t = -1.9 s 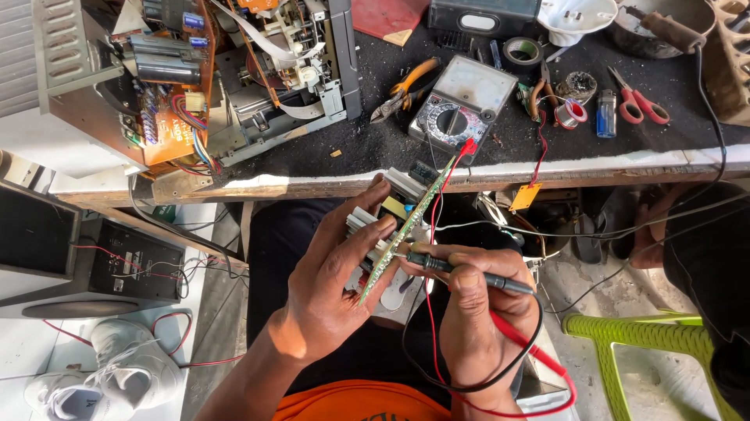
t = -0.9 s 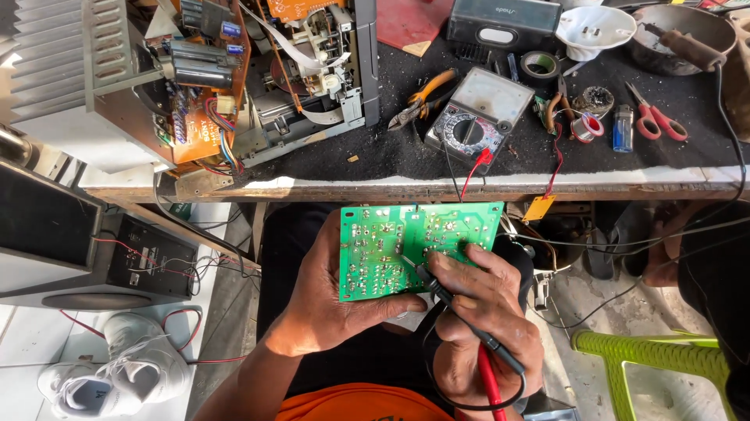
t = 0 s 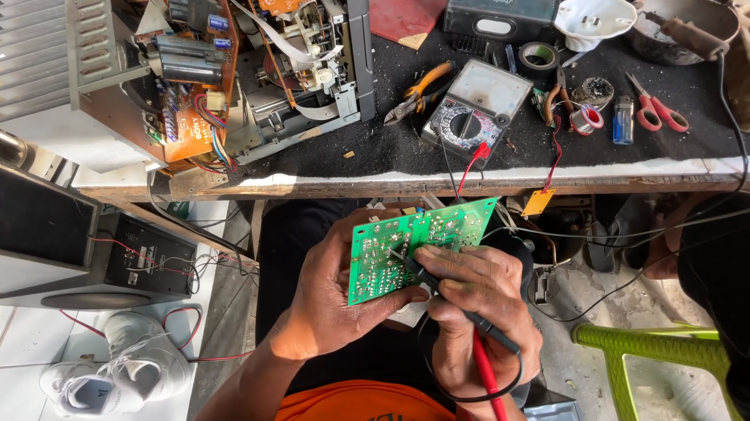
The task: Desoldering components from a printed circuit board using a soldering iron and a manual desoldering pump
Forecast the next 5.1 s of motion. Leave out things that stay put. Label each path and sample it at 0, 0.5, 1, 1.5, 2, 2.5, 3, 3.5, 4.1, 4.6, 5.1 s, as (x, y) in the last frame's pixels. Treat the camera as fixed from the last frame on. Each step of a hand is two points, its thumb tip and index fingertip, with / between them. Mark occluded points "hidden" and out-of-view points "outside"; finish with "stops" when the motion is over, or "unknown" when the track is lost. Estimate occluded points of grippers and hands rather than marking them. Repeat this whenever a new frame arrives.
green printed circuit board: (416, 249) (403, 243) (399, 242) (406, 247) (409, 248) (398, 246) (415, 245) (414, 245) (411, 243) (403, 242) (403, 241)
black and red multimeter probes: (465, 313) (493, 315) (497, 316) (456, 311) (453, 308) (456, 310) (463, 309) (456, 310) (466, 318) (450, 328) (445, 320)
left hand: (421, 299)/(390, 219) (403, 295)/(364, 218) (396, 297)/(358, 203) (408, 294)/(374, 215) (411, 294)/(381, 219) (404, 287)/(365, 224) (418, 292)/(376, 213) (417, 287)/(377, 216) (414, 292)/(375, 215) (406, 293)/(365, 217) (407, 292)/(363, 214)
right hand: (442, 304)/(449, 297) (482, 317)/(473, 304) (485, 316)/(494, 303) (434, 314)/(439, 299) (436, 310)/(440, 294) (437, 298)/(442, 291) (446, 299)/(454, 294) (437, 299)/(445, 291) (453, 305)/(459, 302) (427, 334)/(442, 315) (409, 330)/(425, 307)

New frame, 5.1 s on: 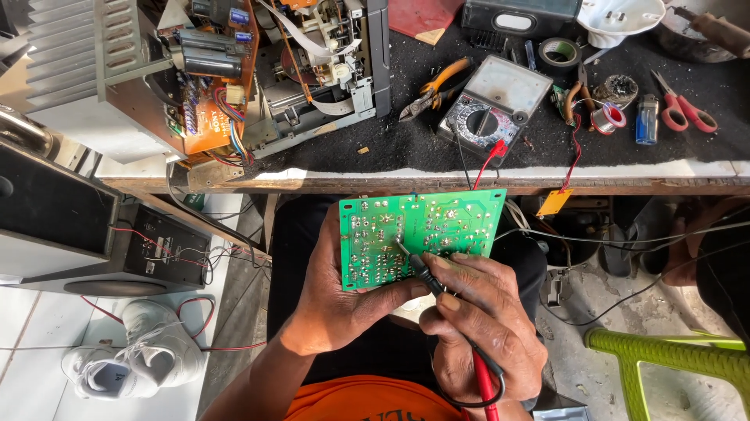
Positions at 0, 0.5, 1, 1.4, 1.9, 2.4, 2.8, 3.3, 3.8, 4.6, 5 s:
green printed circuit board: (418, 237) (415, 227) (415, 224) (417, 216) (421, 217) (418, 205) (419, 203) (418, 204) (414, 202) (419, 206) (420, 207)
black and red multimeter probes: (461, 318) (400, 352) (378, 380) (375, 385) (384, 379) (383, 379) (382, 378) (381, 380) (376, 384) (398, 360) (405, 354)
left hand: (421, 289)/(379, 210) (424, 279)/(375, 199) (425, 279)/(374, 201) (427, 275)/(368, 192) (424, 274)/(375, 183) (426, 262)/(372, 170) (429, 260)/(374, 173) (428, 259)/(371, 173) (424, 258)/(366, 169) (430, 260)/(375, 173) (432, 266)/(372, 176)
right hand: (424, 327)/(441, 305) (402, 390)/(415, 370) (386, 390)/(389, 355) (385, 396)/(387, 364) (389, 403)/(396, 381) (392, 408)/(396, 388) (387, 409)/(396, 393) (383, 415)/(394, 400) (383, 415)/(387, 395) (397, 388)/(409, 375) (408, 382)/(416, 370)

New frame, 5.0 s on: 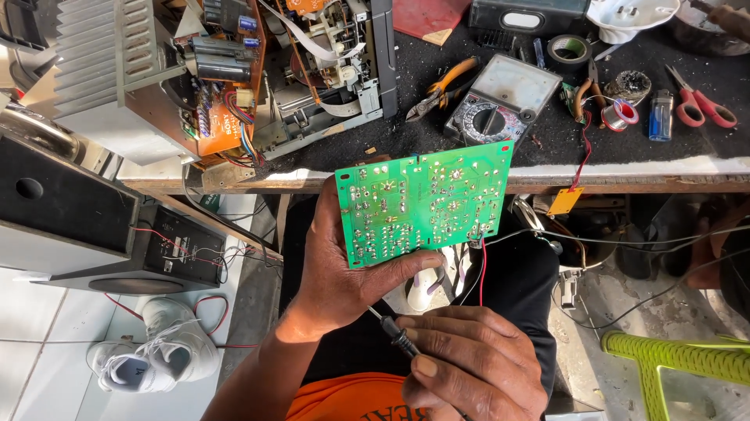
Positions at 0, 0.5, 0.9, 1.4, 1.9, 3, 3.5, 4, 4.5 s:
green printed circuit board: (423, 203) (425, 213) (440, 230) (442, 231) (440, 227) (385, 163) (390, 157) (427, 126) (403, 155)
black and red multimeter probes: (404, 344) (455, 326) (453, 308) (449, 308) (446, 308) (471, 330) (486, 282) stops
analog multimeter: (503, 105) (503, 105) (503, 105) (503, 105) (503, 105) (503, 105) (503, 105) (540, 67) (570, 31)
left hand: (435, 261)/(377, 173) (419, 270)/(377, 172) (432, 284)/(394, 192) (436, 286)/(397, 198) (427, 289)/(395, 186) (363, 179)/(360, 152) (365, 163)/(362, 142) (412, 123)/(408, 109) (388, 165)/(364, 115)
right hand: (409, 373)/(418, 362) (435, 337)/(441, 313) (436, 325)/(439, 294) (435, 326)/(437, 295) (432, 325)/(432, 296) (468, 361)/(459, 335) (479, 179)/(512, 146) (544, 122)/(567, 98) outside

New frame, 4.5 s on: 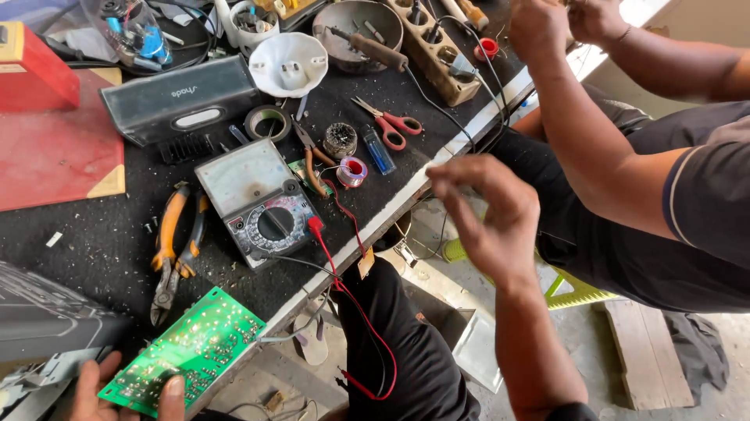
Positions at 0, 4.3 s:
left hand: (177, 382)/(86, 366) outside
right hand: (435, 181)/(433, 181) (520, 239)/(498, 228)

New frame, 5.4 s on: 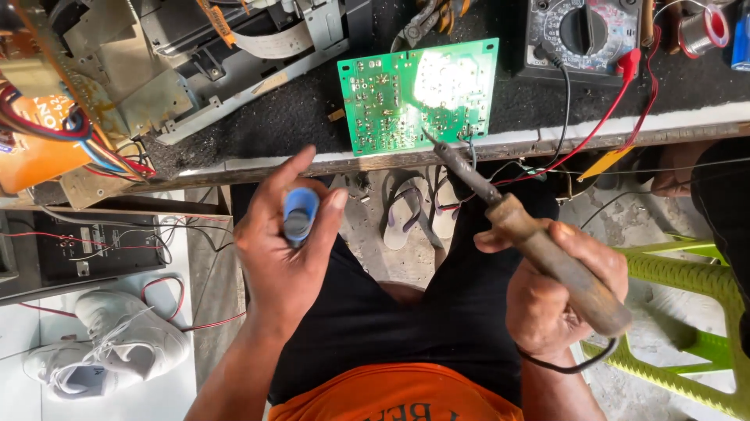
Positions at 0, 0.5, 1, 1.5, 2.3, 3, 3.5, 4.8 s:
wooden-handled soldering iron: (533, 240) (494, 201) (488, 197) (493, 204) (481, 197) (482, 191) (493, 190) (489, 184)
blue desoldering pump: (299, 218) (339, 170) stops
left hand: (340, 196)/(310, 153) (369, 157)/(344, 118) stops
right hand: (554, 273)/(562, 233) (486, 218)/(507, 188) (476, 214)/(496, 189) (481, 222)/(509, 203) (469, 213)/(497, 196) (469, 208)/(493, 183) (486, 206)/(508, 181) (481, 194)/(502, 172)

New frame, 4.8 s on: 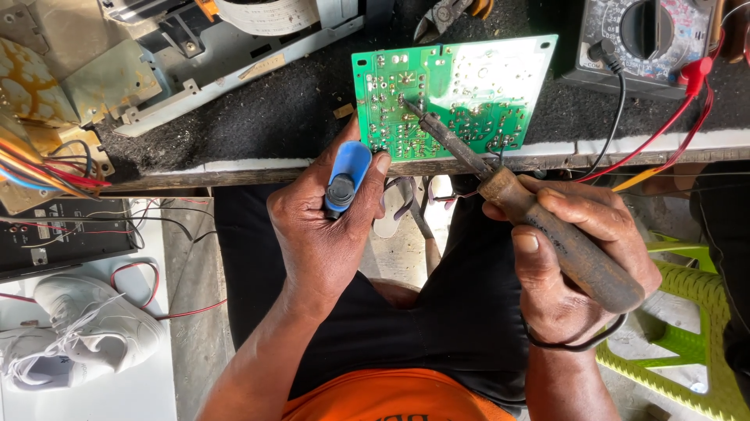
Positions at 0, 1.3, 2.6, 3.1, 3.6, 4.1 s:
blue desoldering pump: (343, 181) (343, 183) (343, 183) (344, 183) (333, 195) (214, 239)
left hand: (385, 163)/(360, 120) (384, 163)/(359, 119) (385, 162)/(358, 120) (384, 162)/(359, 119) (389, 183)/(347, 122) (265, 277)/(225, 149)
right hand: (524, 229)/(549, 202) (537, 221)/(557, 194) (527, 223)/(550, 195) (527, 219)/(552, 199) (534, 220)/(561, 197) (525, 223)/(551, 194)

